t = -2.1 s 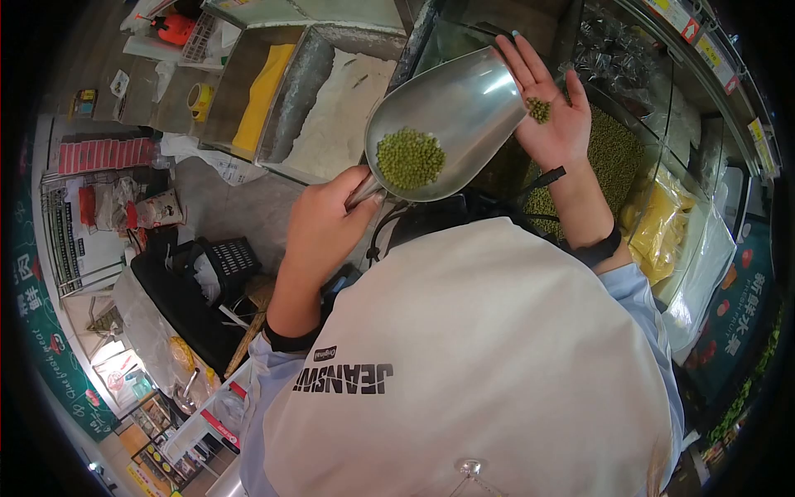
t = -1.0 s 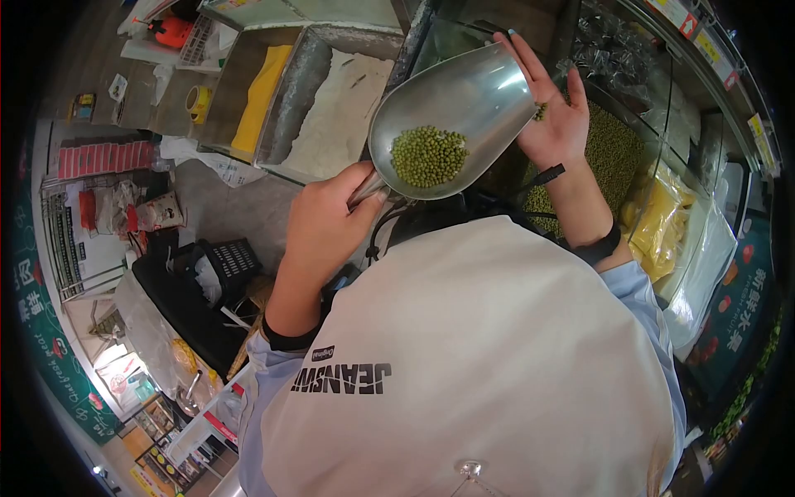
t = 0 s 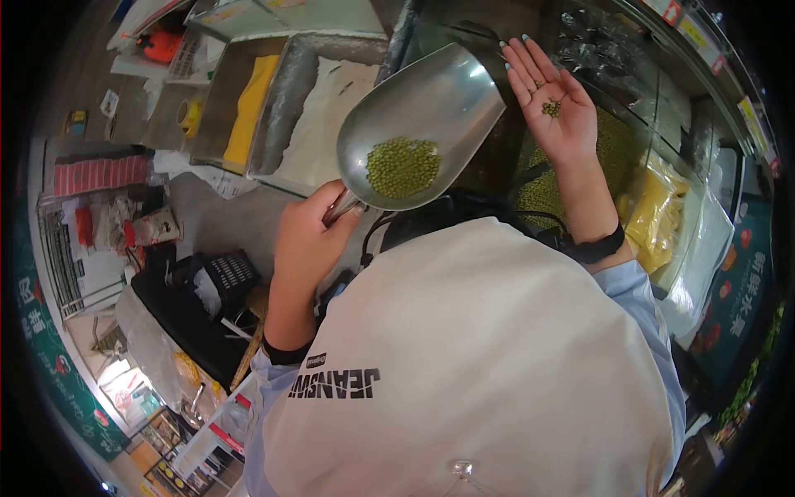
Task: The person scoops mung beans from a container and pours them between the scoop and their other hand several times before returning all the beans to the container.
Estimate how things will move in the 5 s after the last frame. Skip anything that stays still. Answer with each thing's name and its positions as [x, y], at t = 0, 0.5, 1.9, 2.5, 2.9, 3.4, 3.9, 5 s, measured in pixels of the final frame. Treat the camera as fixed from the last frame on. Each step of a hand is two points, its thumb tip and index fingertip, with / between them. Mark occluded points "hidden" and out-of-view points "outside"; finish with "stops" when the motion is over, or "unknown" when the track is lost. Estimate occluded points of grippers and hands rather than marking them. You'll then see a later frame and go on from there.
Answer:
metal scoop: [419, 127] [438, 131] [446, 126] [448, 123] [451, 122] [427, 109] [436, 118] [450, 120]
small handful of mung beans: [551, 108] [593, 133] [544, 113] [533, 120] [535, 121] [544, 113] [548, 112] [539, 121]
left hand: [355, 212]/[348, 188] [369, 209]/[364, 184] [371, 199]/[367, 174] [375, 196]/[371, 170] [380, 198]/[376, 174] [368, 201]/[365, 173] [366, 208]/[360, 179] [375, 193]/[371, 168]
right hand: [568, 68]/[525, 43] [608, 101]/[579, 78] [582, 68]/[511, 50] [563, 70]/[500, 55] [564, 73]/[505, 57] [580, 75]/[535, 38] [581, 74]/[536, 32] [562, 76]/[510, 49]

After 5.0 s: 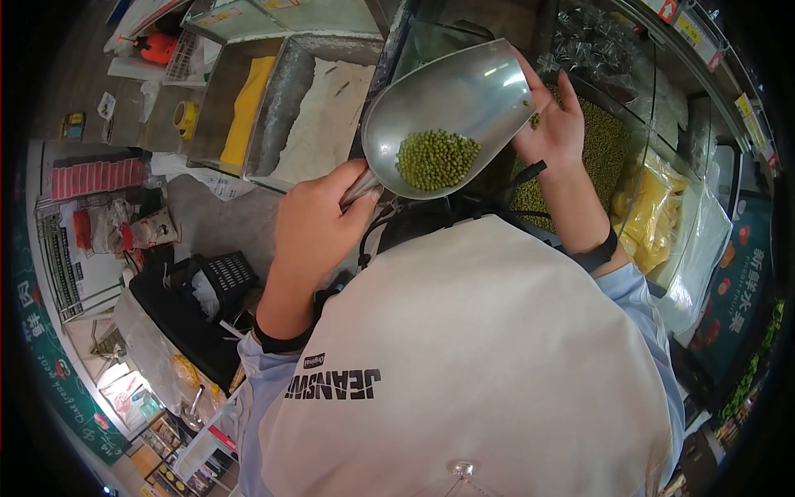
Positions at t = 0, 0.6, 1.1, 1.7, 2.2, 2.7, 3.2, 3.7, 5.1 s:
metal scoop: [446, 119] [422, 108] [432, 107] [420, 64] [431, 62] [435, 58] [406, 58] [380, 82] [404, 127]
small handful of mung beans: [535, 119] [596, 132] hidden hidden hidden [460, 115] [466, 113] [505, 98] [491, 116]
left hand: [371, 193]/[366, 168] [366, 194]/[359, 172] [366, 191]/[358, 163] [369, 146]/[361, 116] [376, 142]/[369, 109] [377, 143]/[370, 109] [371, 142]/[362, 115] [343, 178]/[338, 157] [343, 213]/[335, 185]
right hand: [558, 74]/[505, 48] [617, 101]/[589, 74] [608, 104]/[575, 88] [464, 73]/[423, 66] [459, 75]/[421, 64] [460, 77]/[422, 64] [466, 81]/[434, 72] [517, 61]/[475, 25] [503, 66]/[459, 44]

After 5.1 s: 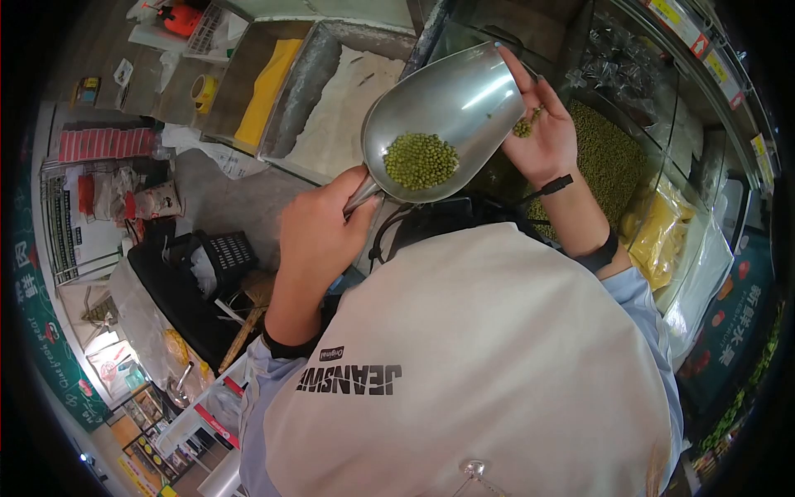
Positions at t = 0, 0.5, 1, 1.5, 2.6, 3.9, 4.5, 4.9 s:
metal scoop: [440, 124] [435, 107] [439, 119] [444, 118] [425, 92] [460, 113] [450, 127] [452, 117]
small handful of mung beans: [524, 125] [532, 121] [527, 125] [524, 125] [552, 121] hidden [523, 129] [548, 118]
left hand: [369, 203]/[363, 174] [376, 206]/[376, 177] [363, 199]/[360, 168] [366, 187]/[362, 159] [370, 184]/[370, 163] [372, 158]/[372, 136] [353, 168]/[354, 141] [375, 184]/[375, 160]
right hand: [541, 78]/[501, 50] [554, 78]/[516, 47] [544, 83]/[504, 54] [539, 84]/[498, 67] [568, 82]/[535, 58] [527, 104]/[505, 92] [531, 102]/[507, 89] [563, 86]/[538, 56]

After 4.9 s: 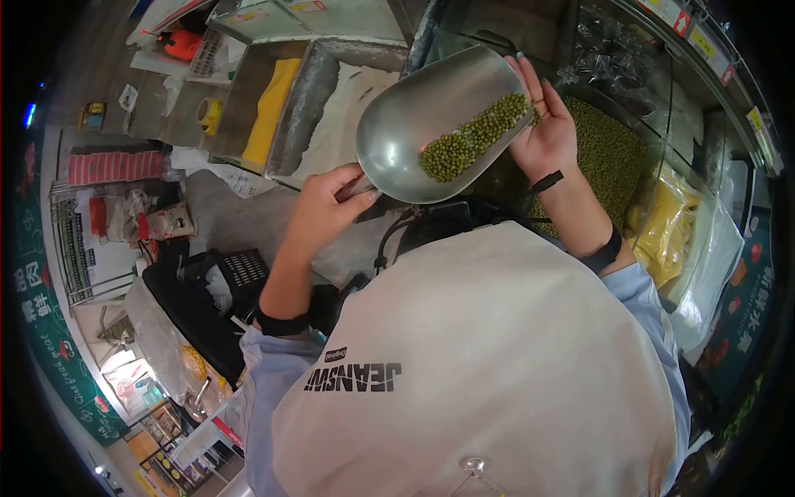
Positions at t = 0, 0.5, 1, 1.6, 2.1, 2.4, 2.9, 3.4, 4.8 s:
metal scoop: [441, 125] [429, 126] [434, 127] [443, 134] [440, 138] [436, 143] [429, 140] [458, 144] [504, 145]
small handful of mung beans: [535, 117] [545, 116] [551, 116] [539, 118] [536, 121] [549, 123] [568, 125] [619, 162] [652, 191]
left hand: [372, 195]/[371, 173] [376, 209]/[375, 189] [379, 211]/[376, 189] [376, 210]/[372, 183] [371, 209]/[367, 186] [369, 216]/[365, 192] [365, 221]/[359, 194] [388, 211]/[384, 187] [428, 198]/[426, 176]
right hand: [548, 84]/[518, 57] [558, 80]/[538, 53] [565, 90]/[535, 44] [560, 76]/[515, 43] [560, 78]/[505, 51] unknown

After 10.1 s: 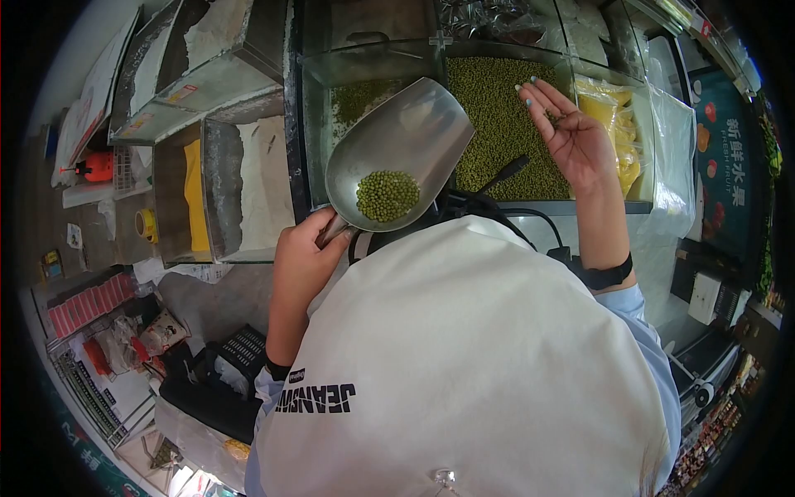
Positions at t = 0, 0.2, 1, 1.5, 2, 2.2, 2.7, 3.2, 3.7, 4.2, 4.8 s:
right hand: [562, 118]/[536, 85] [559, 118]/[538, 80] [555, 105]/[539, 78] [554, 102]/[544, 82] [558, 103]/[541, 86] [556, 102]/[540, 86] [555, 99]/[538, 86] [553, 99]/[541, 87] [562, 115]/[539, 86] [558, 110]/[536, 84] [563, 108]/[534, 86]

